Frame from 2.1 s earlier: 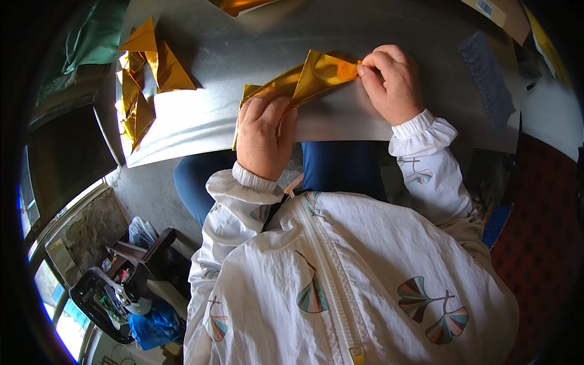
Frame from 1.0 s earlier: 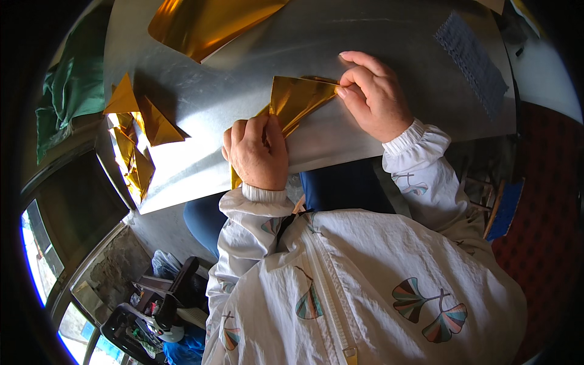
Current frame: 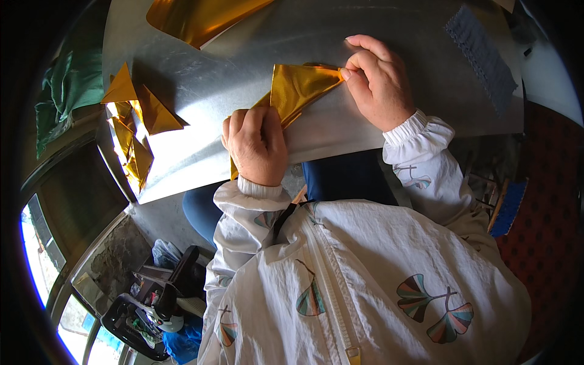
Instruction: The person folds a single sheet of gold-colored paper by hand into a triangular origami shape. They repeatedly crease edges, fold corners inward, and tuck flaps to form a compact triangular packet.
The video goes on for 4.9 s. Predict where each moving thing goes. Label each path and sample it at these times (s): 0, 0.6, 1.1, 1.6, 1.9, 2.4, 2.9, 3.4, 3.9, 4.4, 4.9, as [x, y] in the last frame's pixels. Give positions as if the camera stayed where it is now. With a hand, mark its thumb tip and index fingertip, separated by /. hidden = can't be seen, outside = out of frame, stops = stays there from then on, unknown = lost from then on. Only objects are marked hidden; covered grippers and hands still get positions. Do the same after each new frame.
gold foil paper sheet: [287, 98] [279, 105] [274, 106] [279, 90] [287, 89] [299, 92] [290, 93] [286, 97] [279, 95] [275, 100] [280, 95]
left hand: [272, 113]/[270, 111] [276, 132]/[264, 114] [263, 145]/[232, 118] [253, 142]/[233, 115] [253, 139]/[242, 119] [245, 109]/[239, 107] [264, 128]/[245, 92] [248, 123]/[243, 102] [251, 115]/[252, 101] [237, 128]/[222, 114] [283, 136]/[254, 98]
right hand: [346, 71]/[353, 71] [317, 97]/[315, 84] [312, 73]/[320, 66] [315, 53]/[329, 54] [323, 56]/[333, 58] [342, 50]/[337, 36] [318, 97]/[303, 67] [311, 91]/[299, 75] [294, 92]/[276, 85] [297, 102]/[282, 99] [300, 101]/[281, 95]

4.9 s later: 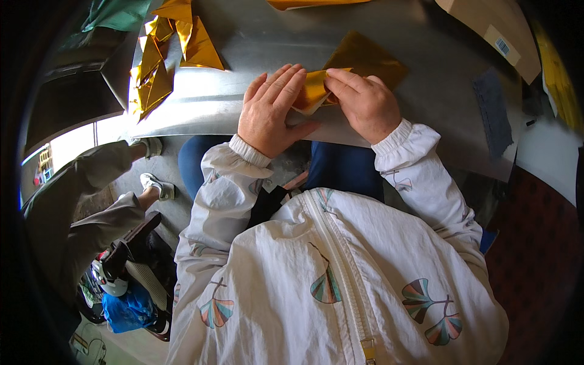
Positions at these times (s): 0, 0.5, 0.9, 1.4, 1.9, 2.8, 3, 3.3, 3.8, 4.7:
left hand: [311, 118]/[306, 72] [302, 111]/[312, 72] [291, 109]/[303, 65] [305, 97]/[308, 86] [307, 102]/[308, 91] [313, 110]/[312, 97] [313, 112]/[314, 101] [312, 117]/[318, 105] [313, 115]/[317, 102] [324, 131]/[319, 108]
right hand: [341, 93]/[329, 80] [342, 88]/[335, 67] [338, 81]/[334, 67] [348, 81]/[346, 64] [350, 82]/[349, 67] [353, 84]/[343, 69] [352, 84]/[342, 69] [352, 84]/[343, 69] [349, 85]/[342, 71] [343, 95]/[322, 80]

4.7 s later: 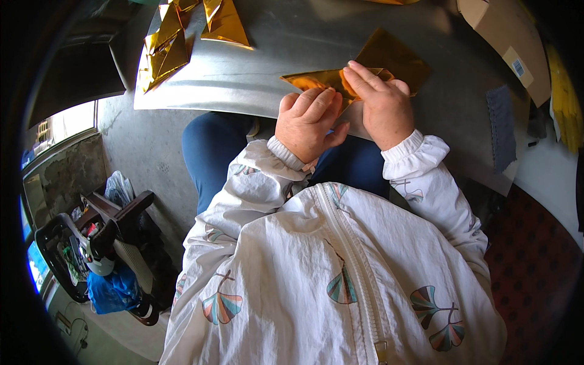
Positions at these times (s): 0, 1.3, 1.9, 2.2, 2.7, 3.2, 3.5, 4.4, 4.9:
gold foil paper sheet: [349, 80] [346, 81] [345, 84] [349, 81] [350, 82] [353, 87] [354, 91] [361, 94] [374, 96]
left hand: [341, 123]/[340, 99] [359, 120]/[323, 74] [350, 133]/[302, 85] [345, 137]/[301, 85] [340, 135]/[299, 85] [338, 134]/[299, 86] [340, 135]/[300, 85] [337, 134]/[300, 78] [349, 93]/[349, 70]
right hand: [365, 90]/[346, 72] [351, 98]/[338, 81] [353, 100]/[334, 82] [349, 98]/[335, 80] [352, 106]/[348, 84] [339, 102]/[349, 77] [352, 109]/[364, 83] [368, 119]/[381, 93] [393, 93]/[422, 75]

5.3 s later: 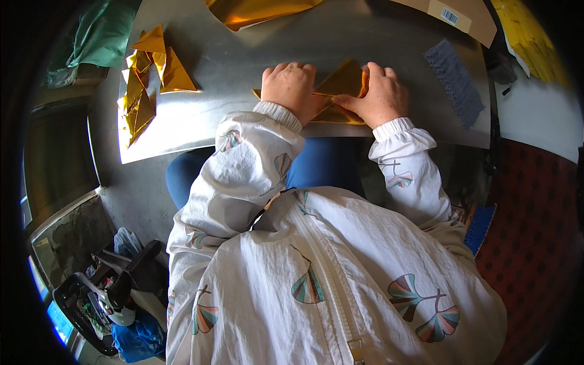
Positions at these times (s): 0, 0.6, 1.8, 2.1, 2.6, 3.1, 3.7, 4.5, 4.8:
gold foil paper sheet: [328, 99] [331, 105] [290, 88] [292, 86] [296, 87] [299, 95] [298, 97] [293, 96] [292, 94]
left hand: [317, 98]/[310, 85] [316, 103]/[313, 91] [288, 112]/[290, 99] [291, 108]/[289, 101] [288, 106]/[287, 101] [283, 113]/[288, 99] [288, 111]/[284, 79] [297, 123]/[278, 74] [292, 118]/[282, 83]
right hand: [338, 98]/[369, 68] [350, 97]/[360, 95] [336, 120]/[331, 107] [345, 108]/[347, 102] [348, 105]/[353, 102] [353, 112]/[347, 96] [346, 114]/[330, 88] [352, 104]/[336, 88] [340, 116]/[330, 99]

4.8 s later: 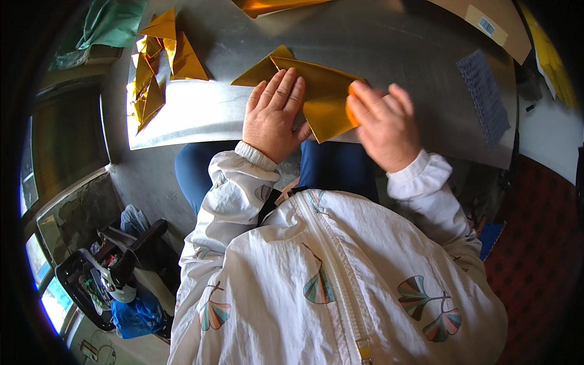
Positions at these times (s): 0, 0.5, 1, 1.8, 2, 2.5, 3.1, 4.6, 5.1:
gold foil paper sheet: [312, 91] [320, 87] [314, 83] [312, 81] [313, 81] [312, 80] [324, 83] [322, 84] [319, 81]
left hand: [310, 116]/[302, 78] [301, 103]/[300, 87] [303, 107]/[300, 91] [302, 94]/[300, 87] [301, 88]/[299, 85] [307, 91]/[299, 87] stops
right hand: [362, 119]/[353, 101] [347, 122]/[348, 111] [354, 95]/[364, 102] [351, 81]/[361, 82] [350, 81]/[360, 82] [347, 78]/[361, 82] [372, 100]/[382, 106] [375, 105]/[385, 111] [379, 99]/[388, 108]

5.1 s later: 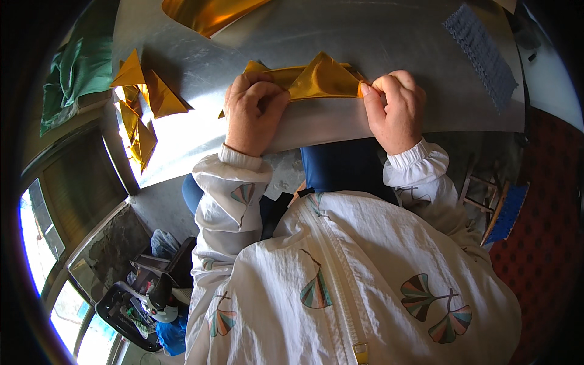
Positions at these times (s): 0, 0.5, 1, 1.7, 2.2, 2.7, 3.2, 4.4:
left hand: [285, 99]/[280, 93] [283, 92]/[276, 91] [284, 91]/[275, 91] [282, 97]/[277, 94] [284, 94]/[276, 94] [284, 95]/[276, 93] [283, 94]/[276, 93] [300, 97]/[317, 75]
right hand: [365, 84]/[377, 92] [362, 86]/[376, 92] [362, 84]/[375, 91] [361, 77]/[377, 85] [359, 76]/[374, 84] [376, 101]/[383, 82] [361, 84]/[372, 87] [361, 81]/[366, 68]

